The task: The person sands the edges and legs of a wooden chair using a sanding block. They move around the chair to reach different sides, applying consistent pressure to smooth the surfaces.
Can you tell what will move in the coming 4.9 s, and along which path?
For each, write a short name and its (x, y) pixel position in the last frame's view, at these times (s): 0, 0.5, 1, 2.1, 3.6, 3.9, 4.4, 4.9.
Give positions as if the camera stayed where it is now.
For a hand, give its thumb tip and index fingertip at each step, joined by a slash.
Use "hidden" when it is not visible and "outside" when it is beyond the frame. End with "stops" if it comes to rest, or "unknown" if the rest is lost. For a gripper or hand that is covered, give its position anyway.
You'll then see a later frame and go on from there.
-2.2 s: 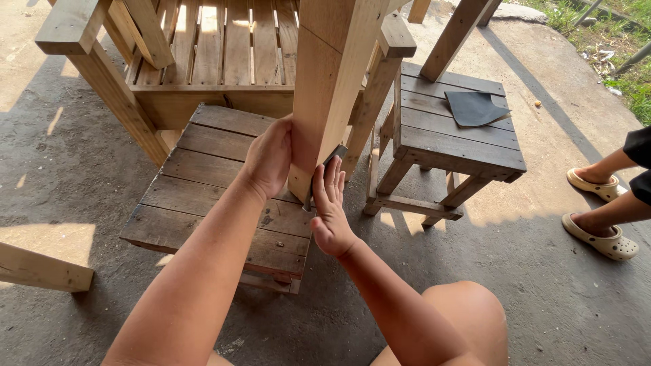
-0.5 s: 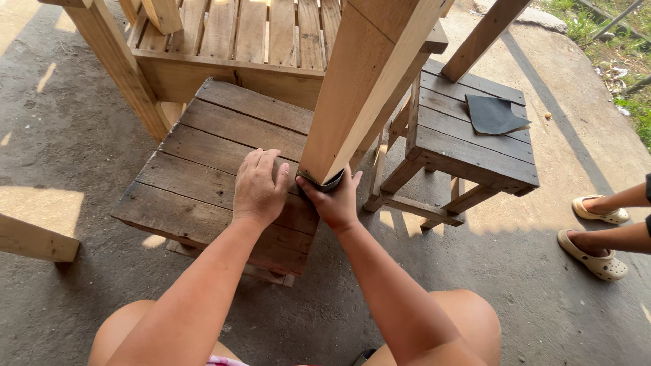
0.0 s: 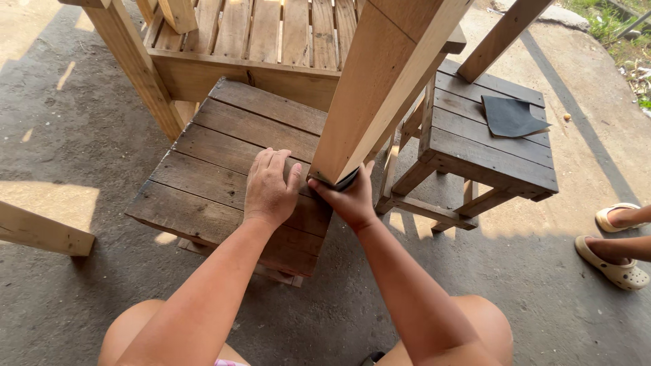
folded black sandpaper: (339, 181) (349, 165) (351, 160) (378, 121) (358, 160) (348, 184) (380, 132) (345, 180)
right hand: (308, 179)/(334, 151) (314, 169)/(337, 141) (320, 163)/(338, 136) (349, 125)/(371, 110) (326, 154)/(335, 145) (315, 177)/(365, 153) (407, 69)/(371, 57) (372, 126)/(357, 121)

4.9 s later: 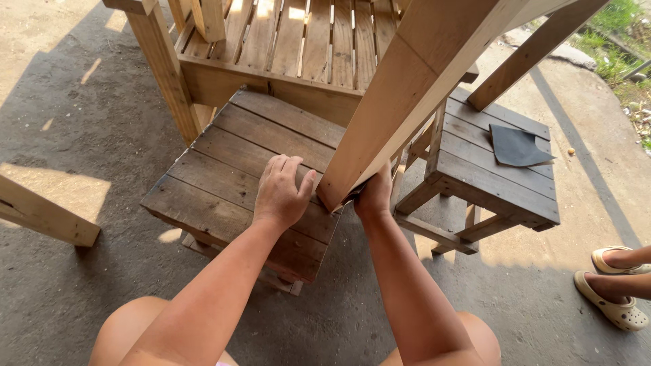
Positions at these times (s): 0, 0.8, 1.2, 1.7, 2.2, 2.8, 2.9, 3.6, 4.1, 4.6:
folded black sandpaper: (352, 193) (408, 124) (348, 200) (354, 194) (401, 144) (341, 198) (348, 195) (340, 176) (359, 135) (358, 132)
left hand: (316, 170)/(301, 155) (317, 169)/(301, 155) (318, 166)/(301, 153) (319, 165)/(302, 154) (316, 164)/(302, 152) (329, 181)/(320, 158) (342, 213)/(327, 169) (329, 115)/(345, 111) (334, 96)/(369, 109) (335, 100)/(364, 102)
right hand: (383, 143)/(368, 137) (506, 78)/(413, 59) (374, 155)/(349, 156) (384, 145)/(366, 134) (474, 98)/(401, 78) (383, 178)/(361, 156) (374, 176)/(348, 158) (359, 163)/(362, 136) (363, 162)/(361, 141) (359, 167)/(360, 146)

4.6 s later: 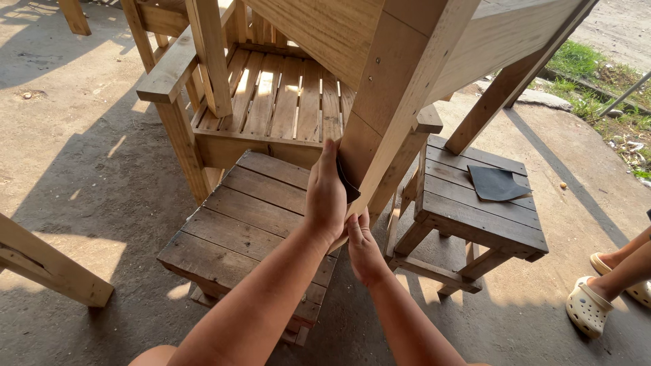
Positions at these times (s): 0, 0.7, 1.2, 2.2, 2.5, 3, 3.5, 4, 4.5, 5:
folded black sandpaper: (347, 183) (335, 247) (341, 241) (331, 207) (336, 186) (335, 183) (330, 204) (338, 224) (326, 217) (322, 215)
left hand: (325, 158)/(350, 157) (316, 211)/(309, 201) (314, 198)/(308, 190) (314, 158)/(350, 166) (324, 124)/(363, 142) (319, 134)/(356, 145) (318, 152)/(351, 168) (319, 181)/(351, 189) (312, 172)/(342, 180) (314, 162)/(344, 176)
right hand: (354, 214)/(353, 196) (355, 210)/(341, 200) (364, 204)/(342, 204) (353, 201)/(359, 186) (355, 199)/(344, 199) (354, 201)/(340, 200) (353, 201)/(327, 216) (356, 206)/(342, 202) (353, 203)/(336, 198) (351, 202)/(328, 207)

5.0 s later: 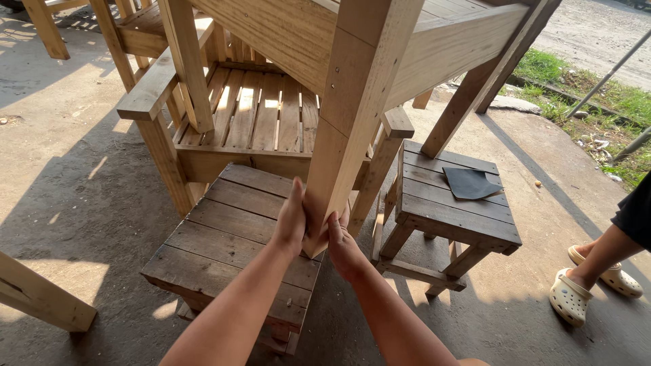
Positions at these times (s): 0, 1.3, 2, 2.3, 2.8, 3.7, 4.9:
folded black sandpaper: (306, 224) hidden hidden (349, 182) (303, 172) (255, 97) (249, 74)
left hand: (295, 173)/(325, 185) (318, 150)/(319, 144) (318, 120)/(322, 139) (320, 143)/(318, 154) (297, 152)/(307, 157) (265, 96)/(258, 91) (256, 78)/(247, 66)
right hand: (334, 210)/(312, 216) (361, 189)/(335, 186) (403, 119)/(357, 160) (399, 159)/(365, 160) (302, 200)/(308, 206) (311, 110)/(340, 119) (324, 109)/(348, 96)

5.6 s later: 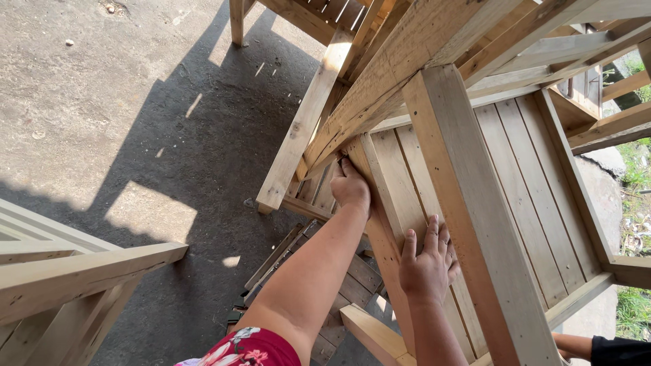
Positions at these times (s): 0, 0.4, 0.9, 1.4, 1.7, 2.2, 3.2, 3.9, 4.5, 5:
folded black sandpaper: (342, 159) (341, 163) (317, 181) (345, 161) (362, 172) (354, 182) (349, 145) (344, 143) (344, 145) (345, 149)
left hand: (346, 166)/(352, 164) (345, 163)/(344, 155) (311, 167)/(305, 170) (353, 161)/(358, 153) (370, 207)/(372, 195) (347, 163)/(350, 165) (347, 150)/(347, 148) (346, 149)/(348, 148) (344, 147)/(344, 142) (361, 159)/(358, 145)
right hand: (410, 233)/(436, 216) (407, 231)/(431, 216) (405, 229)/(429, 216) (405, 230)/(428, 219) (404, 229)/(426, 222) (404, 229)/(429, 216) (404, 232)/(427, 225) stops

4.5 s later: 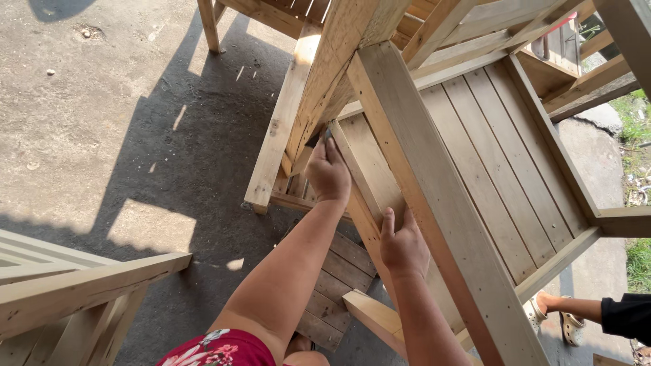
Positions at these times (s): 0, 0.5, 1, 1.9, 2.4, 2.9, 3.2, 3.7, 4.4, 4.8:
folded black sandpaper: (323, 136) (325, 139) (322, 138) (332, 148) (356, 179) (363, 204) (336, 156) (343, 187) (334, 167) (332, 170)
left hand: (324, 138)/(324, 134) (341, 148)/(337, 134) (343, 166)/(348, 169) (353, 163)/(348, 144) (379, 205)/(382, 191) (383, 225)/(385, 201) (362, 177)/(359, 151) (359, 199)/(350, 177) (338, 173)/(342, 166) (329, 176)/(346, 186)
right hand: (389, 212)/(410, 205) (390, 211)/(411, 200) (391, 210)/(415, 197) (394, 210)/(417, 193) (393, 213)/(415, 201) (396, 221)/(412, 206) (398, 220)/(416, 203) (401, 222)/(421, 197) (408, 223)/(426, 196) (409, 224)/(427, 197)

